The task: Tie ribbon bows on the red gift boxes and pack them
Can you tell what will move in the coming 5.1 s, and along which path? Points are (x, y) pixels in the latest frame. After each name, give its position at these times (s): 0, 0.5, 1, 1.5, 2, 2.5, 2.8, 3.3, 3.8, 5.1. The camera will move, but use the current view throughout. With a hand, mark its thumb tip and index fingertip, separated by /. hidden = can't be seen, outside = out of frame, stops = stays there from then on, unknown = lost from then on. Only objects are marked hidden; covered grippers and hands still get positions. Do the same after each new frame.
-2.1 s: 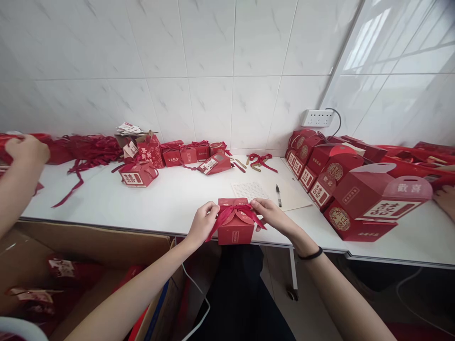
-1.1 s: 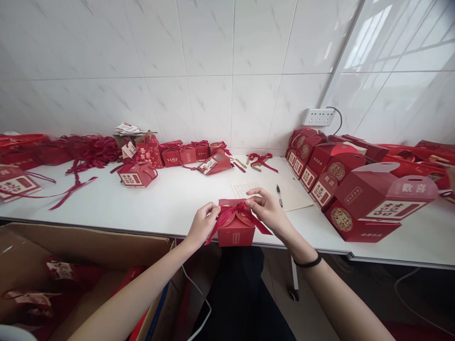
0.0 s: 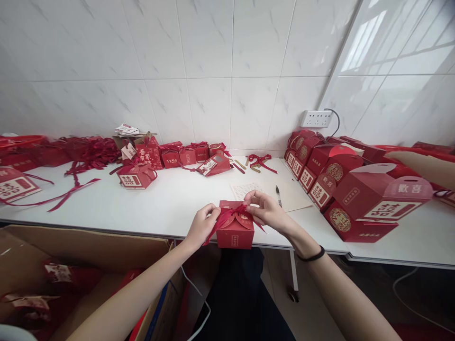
red gift box with ribbon bow: (235, 226) (237, 227) (240, 230) (238, 230) (237, 231) (240, 232) (239, 234) (245, 216) (251, 223) (248, 222)
left hand: (221, 208)/(214, 219) (222, 208)/(217, 219) (224, 209)/(218, 221) (224, 209)/(217, 220) (246, 206)/(242, 208) (252, 212)/(247, 218) (254, 212)/(248, 219) (252, 197)/(245, 203) (262, 205)/(256, 214) (235, 197)/(233, 197)
right hand: (244, 207)/(247, 203) (238, 201)/(239, 204) (235, 198)/(239, 208) (249, 212)/(250, 213) (258, 206)/(258, 216) (256, 225)/(258, 229) (250, 248)/(245, 250) (251, 224)/(245, 227) (270, 257)/(267, 261) (260, 198)/(266, 212)

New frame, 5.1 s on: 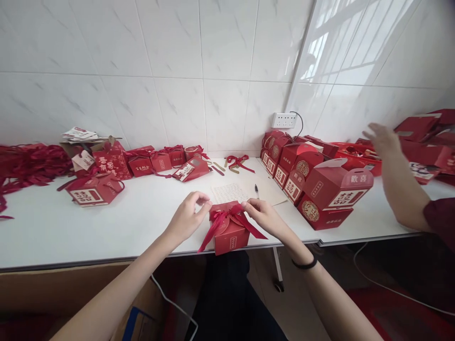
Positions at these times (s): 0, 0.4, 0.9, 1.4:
left hand: (214, 203)/(213, 203) (218, 206)/(208, 223) (217, 208)/(207, 223) (222, 210)/(217, 217)
right hand: (240, 201)/(247, 215) (240, 203)/(247, 216) (241, 205)/(251, 218) (246, 234)/(248, 199)

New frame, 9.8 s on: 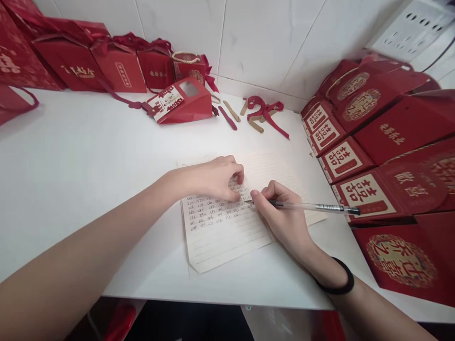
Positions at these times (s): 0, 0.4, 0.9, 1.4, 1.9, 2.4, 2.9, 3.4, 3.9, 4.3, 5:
clear pen with black grip: (302, 207) (301, 208) (300, 206) (309, 207) (305, 210) (322, 191) (295, 193) (283, 182) (255, 172) (260, 168) (255, 163)
left hand: (240, 200)/(239, 186) (249, 203)/(240, 186) (249, 206)/(240, 186) (249, 206)/(240, 186) (250, 206)/(240, 186) (248, 210)/(238, 188) (272, 200)/(263, 203) (342, 268)/(319, 227) (290, 224)/(295, 216) (313, 256)/(323, 252) unknown
right hand: (252, 193)/(269, 207) (253, 202)/(270, 216) (253, 203)/(271, 216) (256, 199)/(273, 216) (255, 201)/(272, 216) (285, 163)/(288, 170) (289, 165)/(280, 175) (282, 169)/(276, 175) (269, 160)/(261, 163) (276, 155)/(267, 156) (277, 149)/(269, 148)

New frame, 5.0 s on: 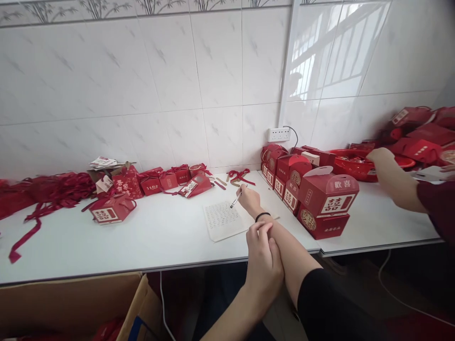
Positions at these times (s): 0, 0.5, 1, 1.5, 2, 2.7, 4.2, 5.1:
clear pen with black grip: (236, 199) (228, 203) (224, 210) (211, 223) (192, 228) (182, 222) (204, 204) (222, 185)
left hand: (270, 239)/(273, 225) (352, 321)/(419, 325) (289, 263)/(297, 241) (297, 291)/(306, 273) unknown
right hand: (241, 190)/(240, 191) (228, 193)/(228, 192) (220, 200)/(220, 202) (207, 213)/(207, 216) (194, 211)/(190, 212) (192, 198)/(185, 203) (216, 182)/(216, 188) (236, 171)/(233, 177)

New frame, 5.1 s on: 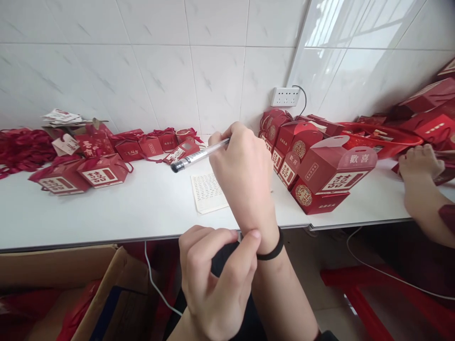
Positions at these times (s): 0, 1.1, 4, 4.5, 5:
clear pen with black grip: (206, 152) (220, 161) (238, 154) (233, 183) hidden
right hand: (228, 132)/(222, 142) (227, 150)/(227, 157) (235, 155)/(235, 157) (233, 173)/(235, 176) unknown

